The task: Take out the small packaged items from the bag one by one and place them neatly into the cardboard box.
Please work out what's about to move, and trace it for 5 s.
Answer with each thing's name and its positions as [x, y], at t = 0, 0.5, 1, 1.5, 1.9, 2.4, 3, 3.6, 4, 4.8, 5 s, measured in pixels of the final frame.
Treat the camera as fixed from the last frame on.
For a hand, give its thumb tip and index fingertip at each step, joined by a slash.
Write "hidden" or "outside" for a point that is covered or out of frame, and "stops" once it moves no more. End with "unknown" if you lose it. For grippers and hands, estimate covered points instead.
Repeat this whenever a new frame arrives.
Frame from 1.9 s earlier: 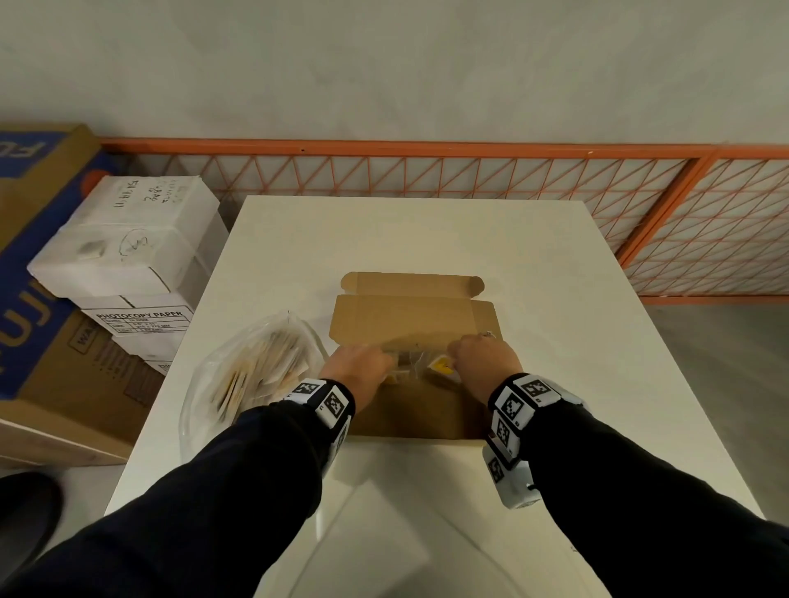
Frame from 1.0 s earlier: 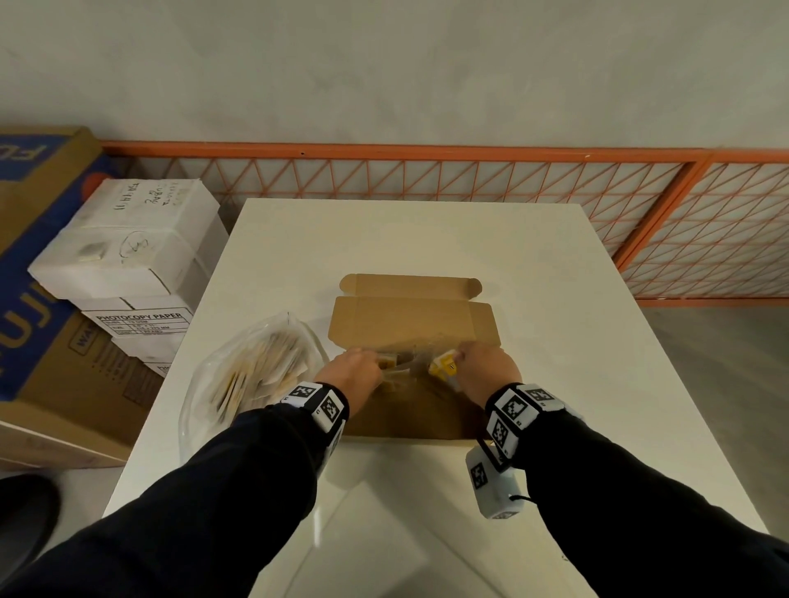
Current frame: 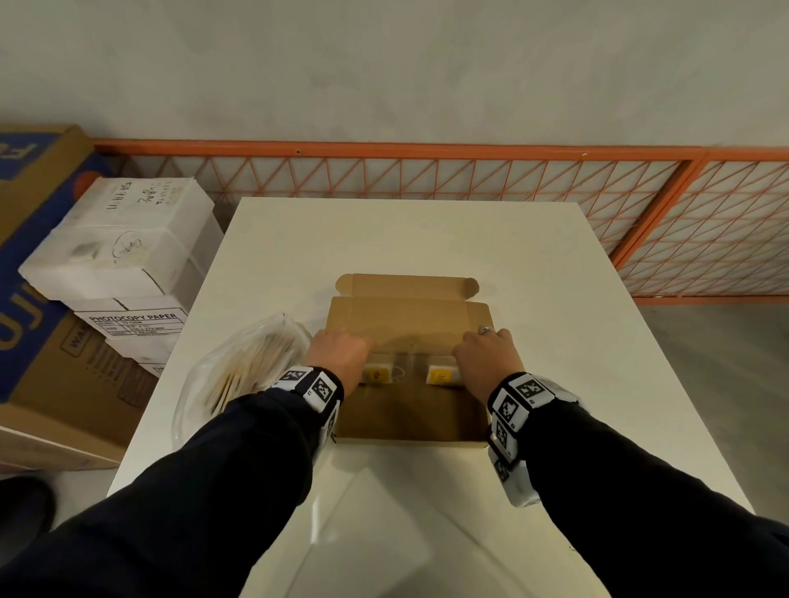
clear sachet with yellow tag: hidden hidden hidden hidden hidden [291, 363] [392, 366] [412, 369] [396, 345] [421, 353] [422, 354]
clear sachet with yellow tag: hidden hidden hidden hidden hidden hidden hidden hidden [316, 380] [387, 353] [388, 352]
left hand: [353, 352]/[370, 345] [352, 355]/[368, 344] [375, 400]/[390, 385] [353, 370]/[357, 367] [276, 417]/[271, 384] [263, 369]/[282, 368] [293, 351]/[302, 351] [276, 372]/[282, 370] [310, 344]/[313, 342] [288, 407]/[284, 406] [294, 389]/[296, 377]
right hand: [466, 354]/[460, 356] [470, 353]/[465, 351] [450, 407]/[431, 385] [461, 389]/[457, 385] [469, 405]/[463, 397] [421, 400]/[407, 378] [399, 373]/[388, 317] [430, 375]/[431, 294] [376, 364]/[377, 327] [405, 349]/[393, 349] [411, 346]/[397, 350]

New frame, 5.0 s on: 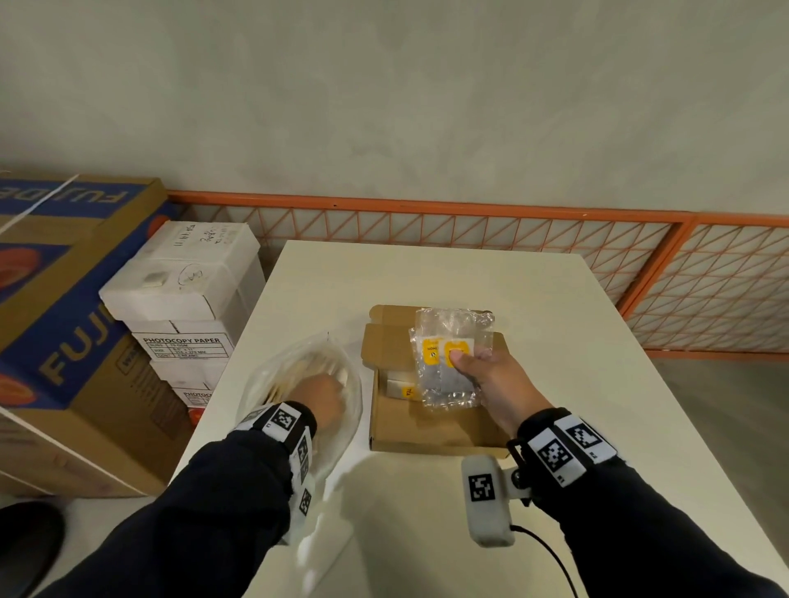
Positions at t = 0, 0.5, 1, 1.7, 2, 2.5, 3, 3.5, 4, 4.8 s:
clear sachet with yellow tag: [457, 359] [459, 357] [483, 376] [461, 397] [458, 399] [466, 396] [462, 398] [470, 394] stops
clear sachet with yellow tag: [429, 356] [428, 355] [414, 368] [424, 396] [421, 396] [421, 390] [425, 388] [420, 392] [416, 391] [411, 383]
left hand: [340, 394]/[339, 387] [435, 368]/[424, 365] [398, 371]/[401, 357] [409, 399]/[414, 397] [410, 390]/[417, 394] [409, 388]/[415, 385] [405, 382]/[415, 387] [400, 393]/[407, 394] [396, 389]/[401, 389] [404, 409]/[415, 404]
right hand: [448, 352]/[436, 355] [449, 351]/[449, 341] [490, 376]/[484, 362] [481, 399]/[462, 394] [476, 384]/[461, 379] [494, 384]/[477, 376] [486, 389]/[470, 383] [500, 384]/[493, 377] [490, 385]/[473, 380] [471, 418]/[459, 406]

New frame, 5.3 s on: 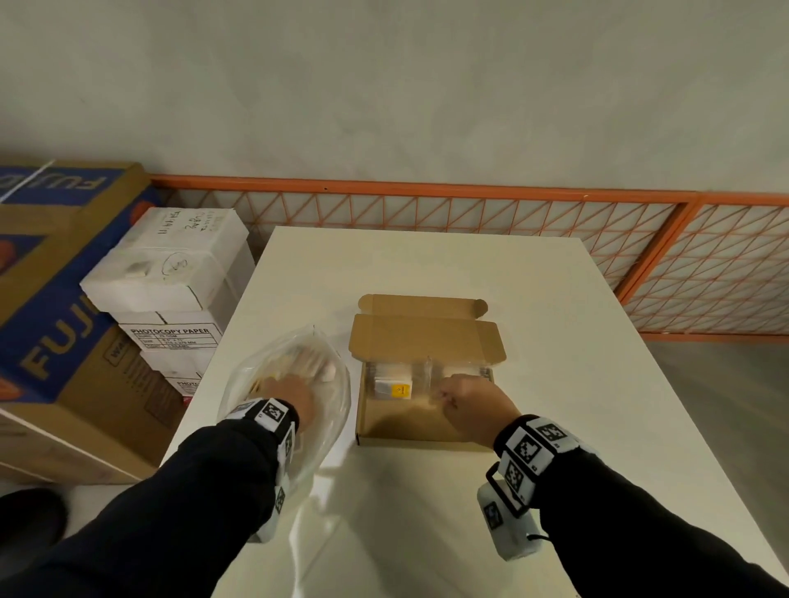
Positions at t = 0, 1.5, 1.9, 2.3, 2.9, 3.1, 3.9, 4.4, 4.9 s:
bunch of clear sachets with yellow tags: hidden [443, 297] [471, 209] [461, 309] [469, 463] [462, 475] [433, 440] [434, 429] [440, 433]
small bunch of clear sachets with yellow tags: hidden hidden hidden hidden [380, 461] [376, 483] [404, 437] [394, 406] [397, 418]
left hand: [309, 409]/[298, 391] [433, 315]/[422, 292] [475, 215]/[451, 214] [447, 306]/[451, 296] [372, 444]/[365, 417] [360, 448]/[370, 453] [413, 425]/[421, 414] [401, 398]/[393, 389] [404, 423]/[397, 418]
right hand: [450, 392]/[436, 395] [441, 311]/[447, 307] [467, 230]/[473, 201] [451, 333]/[452, 310] [455, 480]/[460, 451] [456, 473]/[457, 463] [424, 454]/[422, 429] [425, 447]/[425, 430] [437, 436]/[444, 437]

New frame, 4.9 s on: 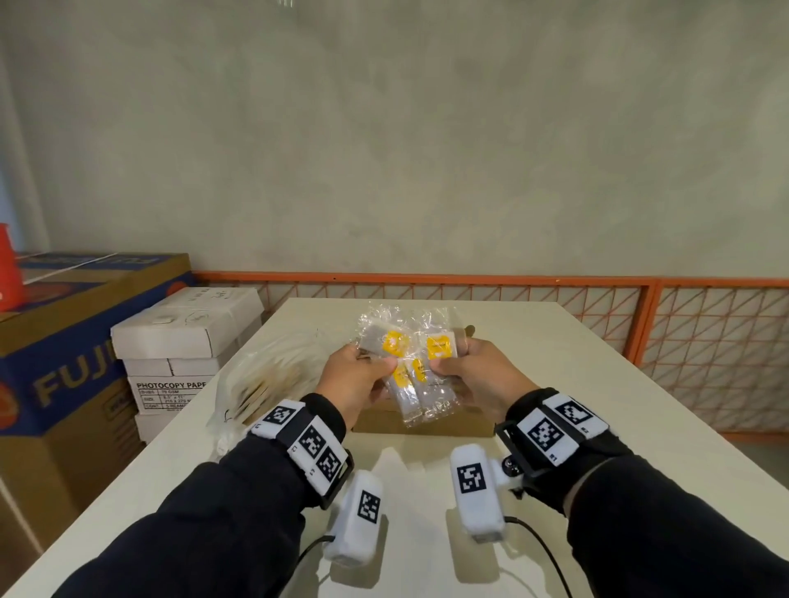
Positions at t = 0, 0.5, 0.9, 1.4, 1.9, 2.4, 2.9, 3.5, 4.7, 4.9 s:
bunch of clear sachets with yellow tags: [428, 364] [428, 360] [411, 344] [432, 340] [436, 351] [423, 360] [442, 361] [435, 333] [433, 399] [447, 382]
small bunch of clear sachets with yellow tags: [387, 340] [378, 342] [362, 339] [300, 341] [296, 372] hidden hidden [301, 385] stops
left hand: [395, 361]/[389, 353] [391, 360]/[385, 353] [373, 352]/[371, 346] [287, 344]/[293, 323] [275, 377]/[278, 340] [351, 333]/[342, 320] [403, 367]/[402, 360] [405, 367]/[407, 362] [399, 399]/[401, 383] [386, 381]/[394, 365]
right hand: [424, 363]/[430, 360] [430, 360]/[431, 353] [411, 345]/[412, 341] [427, 340]/[423, 333] [437, 347]/[432, 341] [423, 358]/[415, 349] [441, 361]/[436, 354] [428, 340]/[424, 330] [439, 410]/[447, 402] [459, 387]/[461, 384]

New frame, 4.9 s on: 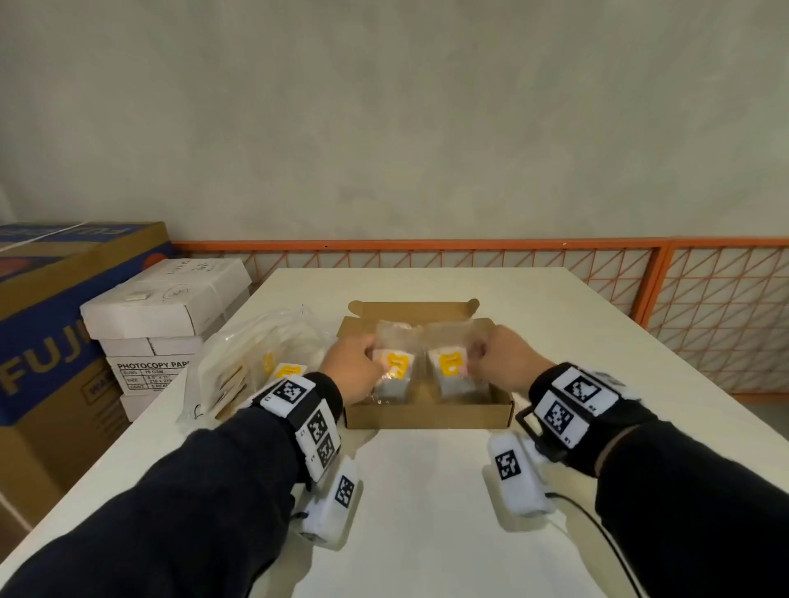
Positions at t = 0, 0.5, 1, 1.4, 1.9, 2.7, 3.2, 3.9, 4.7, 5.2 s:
bunch of clear sachets with yellow tags: [452, 365] [462, 352] [456, 356] [454, 356] [455, 372] [452, 368] [460, 380] stops
clear sachet with yellow tag: [394, 366] [396, 370] [398, 363] [399, 365] [393, 370] [391, 365] [382, 378] stops
small bunch of clear sachets with yellow tags: [287, 372] [287, 372] [287, 372] [287, 372] [287, 372] [287, 372] [290, 369] [294, 363] [440, 312] [442, 314]
left hand: [383, 364]/[391, 345] [382, 363]/[395, 363] [377, 358]/[395, 372] [379, 363]/[396, 374] [368, 369]/[387, 359] [396, 390]/[394, 399] [320, 336]/[308, 311] [280, 362]/[271, 363] [335, 329]/[335, 334] [289, 378]/[276, 365]
right hand: [465, 368]/[468, 366] [492, 345]/[484, 348] [483, 348]/[475, 350] [488, 340]/[479, 351] [477, 366]/[448, 349] [467, 391]/[466, 395] [468, 358]/[452, 366] [467, 369]/[453, 379] [442, 325]/[454, 328] [442, 323]/[456, 327]

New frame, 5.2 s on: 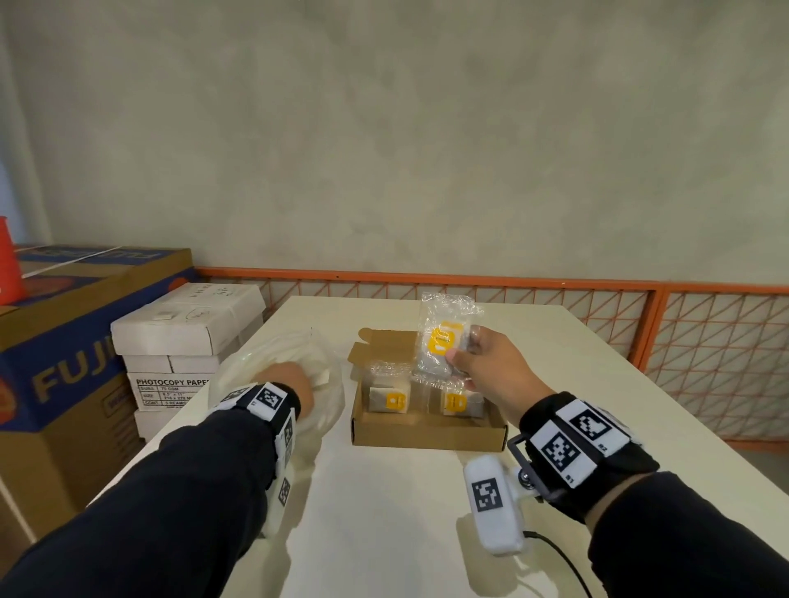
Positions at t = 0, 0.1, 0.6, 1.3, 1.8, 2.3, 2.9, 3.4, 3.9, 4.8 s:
small bunch of clear sachets with yellow tags: [444, 342] [445, 343] [441, 352] [431, 356] [435, 354] [430, 361] [430, 402] [428, 405] [432, 404] [451, 406]
clear sachet with yellow tag: hidden hidden [294, 378] [380, 315] [373, 320] [409, 360] [406, 403] [404, 402] [409, 399] [400, 405]
left hand: [304, 396]/[291, 384] [293, 375]/[286, 371] [268, 355]/[268, 359] [358, 304]/[375, 300] [348, 310]/[363, 304] [393, 369]/[414, 345] [407, 394]/[410, 388] [400, 407]/[406, 392] [409, 397]/[409, 388] [377, 398]/[396, 395]
right hand: [444, 350]/[456, 354] [445, 353]/[457, 356] [443, 362]/[462, 366] [437, 354]/[437, 342] [443, 363]/[457, 376] [435, 377]/[437, 379] [441, 411]/[451, 410] [445, 412]/[454, 416] [454, 407]/[459, 407] [486, 399]/[467, 396]

